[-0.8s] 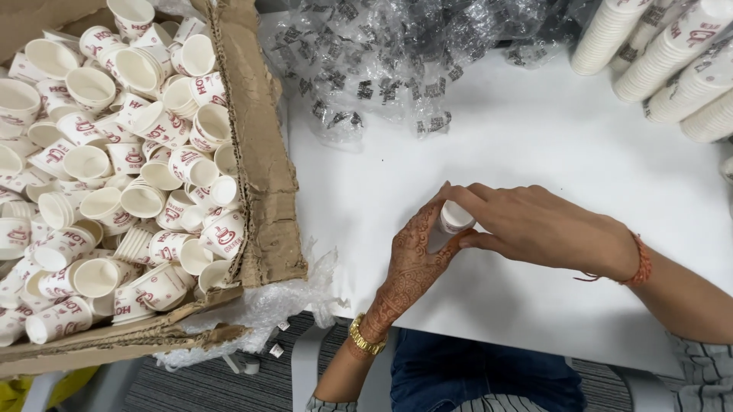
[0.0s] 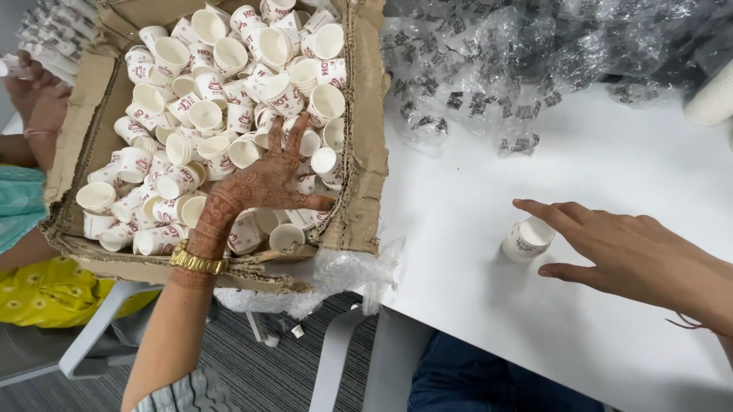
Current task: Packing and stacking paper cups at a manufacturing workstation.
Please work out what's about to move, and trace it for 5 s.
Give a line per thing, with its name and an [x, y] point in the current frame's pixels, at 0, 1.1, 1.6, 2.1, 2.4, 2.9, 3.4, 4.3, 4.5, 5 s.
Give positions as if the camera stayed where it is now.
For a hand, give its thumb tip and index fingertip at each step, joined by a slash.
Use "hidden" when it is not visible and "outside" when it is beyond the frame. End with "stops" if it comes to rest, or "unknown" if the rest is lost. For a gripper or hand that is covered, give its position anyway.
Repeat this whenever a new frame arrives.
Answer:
white paper cup with red print: hidden [333, 190] [573, 218] [550, 236] [550, 236] hidden hidden hidden hidden hidden
white paper cup with red print: hidden [234, 130] [477, 186] [493, 226] [523, 232] [544, 238] [558, 230] stops
white paper cup with red print: hidden [266, 198] [483, 242] [485, 284] [479, 269] [487, 269] [496, 269] [680, 208] [662, 213] [618, 215]
left hand: [323, 203]/[298, 115] [349, 183]/[317, 142] [515, 218]/[501, 197] [493, 234]/[467, 190] [524, 264]/[498, 210] [538, 263]/[530, 218] [456, 231]/[463, 216] [580, 223]/[569, 191] [588, 222]/[562, 167] [564, 242]/[519, 183]
right hand: [539, 272]/[530, 201] [561, 267]/[538, 198] [549, 250]/[571, 194] [523, 272]/[523, 206] [528, 275]/[509, 216] [536, 269]/[541, 220] [510, 319]/[519, 247] [649, 232]/[697, 168] [629, 237]/[674, 173] [591, 248]/[627, 179]

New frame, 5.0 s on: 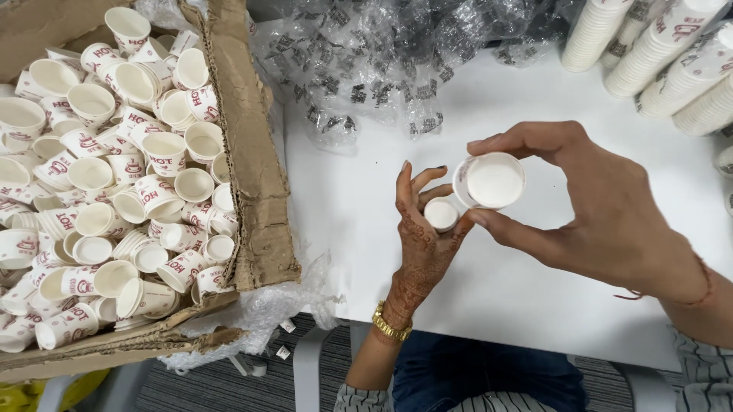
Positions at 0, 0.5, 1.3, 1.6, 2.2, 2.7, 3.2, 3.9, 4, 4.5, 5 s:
white paper cup with red print: [489, 181] [430, 224] [437, 216] stops
white paper cup with red print: hidden hidden hidden hidden hidden hidden [252, 182] [450, 106] [460, 113] [457, 117] [443, 191]
white paper cup with red HOT print: hidden hidden hidden hidden hidden hidden [290, 169] [387, 115] [387, 115] [361, 102] [365, 104]
white paper cup with red print: hidden hidden hidden hidden hidden hidden hidden [393, 155] [393, 153] [407, 162] [407, 162]
white paper cup with red print: hidden hidden hidden hidden hidden hidden [283, 265] [378, 180] [383, 179] [378, 170] [374, 169]
left hand: [475, 207]/[418, 163] [448, 248]/[413, 199] [161, 262]/[134, 231] [181, 278]/[141, 225] [143, 271]/[115, 226] [122, 270]/[86, 231] [304, 229]/[284, 203] [375, 149]/[387, 139] [379, 150]/[385, 137] [384, 154]/[357, 120] [387, 172]/[368, 150]
right hand: [478, 216]/[488, 146] [430, 253]/[431, 210] [441, 236]/[454, 214] [443, 239]/[451, 217] [445, 241]/[455, 220] [448, 241]/[454, 220] [437, 242]/[443, 216] [460, 124]/[471, 86] [468, 123]/[473, 90] [468, 132]/[468, 100] [458, 192]/[440, 158]

